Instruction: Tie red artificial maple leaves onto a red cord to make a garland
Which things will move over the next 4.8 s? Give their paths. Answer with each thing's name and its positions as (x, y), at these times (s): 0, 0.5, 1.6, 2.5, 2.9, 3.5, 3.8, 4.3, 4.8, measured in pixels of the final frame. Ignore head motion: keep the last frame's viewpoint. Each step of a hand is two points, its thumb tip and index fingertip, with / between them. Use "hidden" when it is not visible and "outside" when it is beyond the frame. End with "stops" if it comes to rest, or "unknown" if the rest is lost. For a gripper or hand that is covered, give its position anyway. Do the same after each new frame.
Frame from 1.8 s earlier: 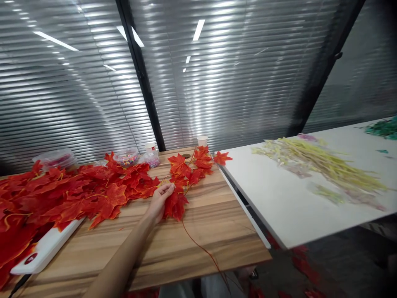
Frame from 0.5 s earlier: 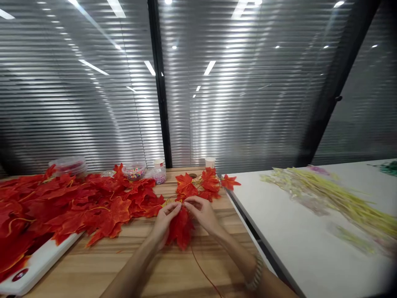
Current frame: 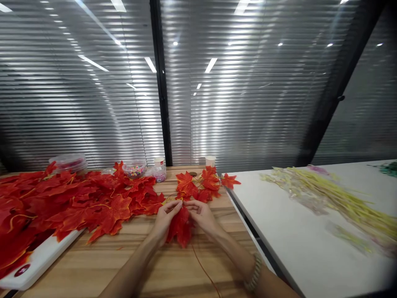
red cord garland with maple leaves: (196, 190) (198, 189) (200, 192) (207, 191) (199, 190) (197, 188) (198, 188) (197, 190) (192, 191)
red maple leaf sprig: (181, 225) (184, 225) (193, 238) (209, 236) (188, 239) (182, 229) (184, 225) (175, 216) (167, 223)
left hand: (183, 205)/(183, 202) (186, 208)/(186, 203) (189, 214)/(186, 203) (187, 213)/(184, 205) (186, 214)/(183, 206) (185, 211)/(183, 206) (187, 211)/(183, 207) (169, 195)/(166, 193) (178, 205)/(179, 196)
right hand: (184, 211)/(183, 206) (190, 207)/(189, 202) (192, 210)/(193, 208) (191, 209)/(193, 208) (188, 209)/(190, 207) (187, 208)/(188, 208) (188, 210)/(186, 209) (184, 229)/(183, 252) (185, 243)/(186, 246)

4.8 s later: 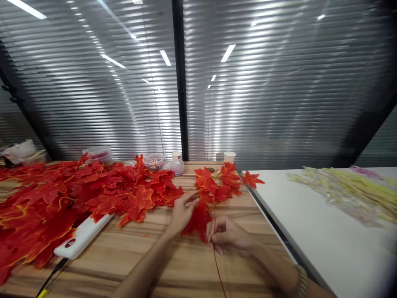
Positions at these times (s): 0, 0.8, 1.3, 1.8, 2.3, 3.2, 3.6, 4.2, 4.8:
red maple leaf sprig: (138, 203) (128, 203) (193, 196) (197, 197) (204, 208) (203, 213) stops
left hand: (200, 200)/(200, 191) (137, 187)/(137, 184) (195, 201)/(195, 200) (196, 206)/(195, 198) (200, 211)/(198, 202) (200, 212)/(197, 207) stops
right hand: (212, 240)/(212, 243) (208, 212)/(207, 211) (210, 206)/(212, 210) (198, 201)/(200, 204) (204, 205)/(203, 206) (200, 208)/(201, 209) (199, 210)/(200, 212) (201, 208)/(200, 208) (199, 211)/(197, 212)

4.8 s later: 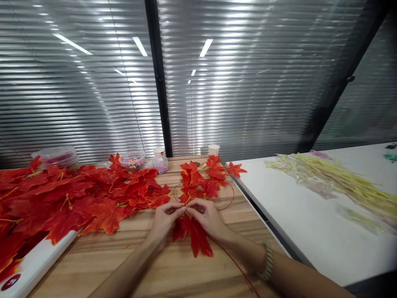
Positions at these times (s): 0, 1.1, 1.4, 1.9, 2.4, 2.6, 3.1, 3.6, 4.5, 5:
red maple leaf sprig: (192, 213) (155, 193) (158, 193) (147, 191) stops
red maple leaf sprig: (105, 216) (105, 216) (105, 216) (105, 216) (105, 213) (111, 212) (116, 211) (121, 211) (127, 204) (128, 203)
left hand: (188, 210)/(186, 206) (152, 187)/(151, 184) (159, 189)/(158, 186) (148, 187)/(149, 187) (117, 204)/(118, 204) (123, 199)/(122, 199) (121, 202)/(123, 202) (126, 197)/(127, 197) (128, 192)/(131, 190) (129, 187)/(128, 190)
right hand: (187, 210)/(184, 211) (195, 258)/(194, 260) (188, 211)/(183, 213) (195, 194)/(193, 200) (194, 196)/(191, 198) (195, 196)/(191, 198) (194, 196)/(191, 199) (193, 197)/(191, 201) stops

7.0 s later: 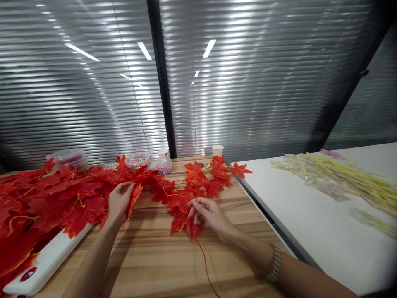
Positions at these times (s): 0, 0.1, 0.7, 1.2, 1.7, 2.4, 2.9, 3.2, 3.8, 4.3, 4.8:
red maple leaf sprig: (133, 190) (133, 190) (135, 191) (136, 191) (138, 191) (139, 193) (140, 194) (141, 195) (144, 201) (145, 200) (140, 194)
left hand: (136, 185)/(135, 184) (136, 184)/(135, 183) (139, 184)/(138, 183) (140, 184)/(138, 184) (143, 185)/(141, 184) (145, 185)/(143, 184) (145, 186)/(144, 185) (146, 186)/(144, 185) (150, 188)/(148, 188) (149, 188)/(148, 188) (141, 184)/(139, 180)
right hand: (193, 201)/(192, 209) (192, 201)/(191, 209) (191, 203)/(190, 211) (190, 204)/(190, 214) (190, 206)/(189, 215) (190, 208)/(189, 219) (189, 209)/(188, 219) (189, 210)/(187, 220) (187, 213)/(187, 223) (188, 210)/(188, 220) (192, 203)/(189, 210)

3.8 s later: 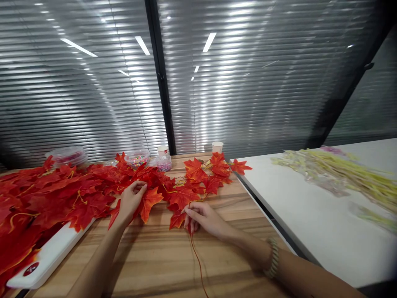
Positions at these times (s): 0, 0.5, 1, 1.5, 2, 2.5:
red maple leaf sprig: (144, 198) (144, 197) (140, 191) (145, 194) (145, 190) (147, 187)
left hand: (149, 185)/(148, 185) (149, 185)/(147, 185) (141, 181)/(139, 177) (152, 184)/(151, 176) (148, 180)/(149, 172) (149, 183)/(148, 177)
right hand: (186, 209)/(186, 219) (187, 206)/(187, 216) (191, 200)/(188, 206) (194, 198)/(189, 202) stops

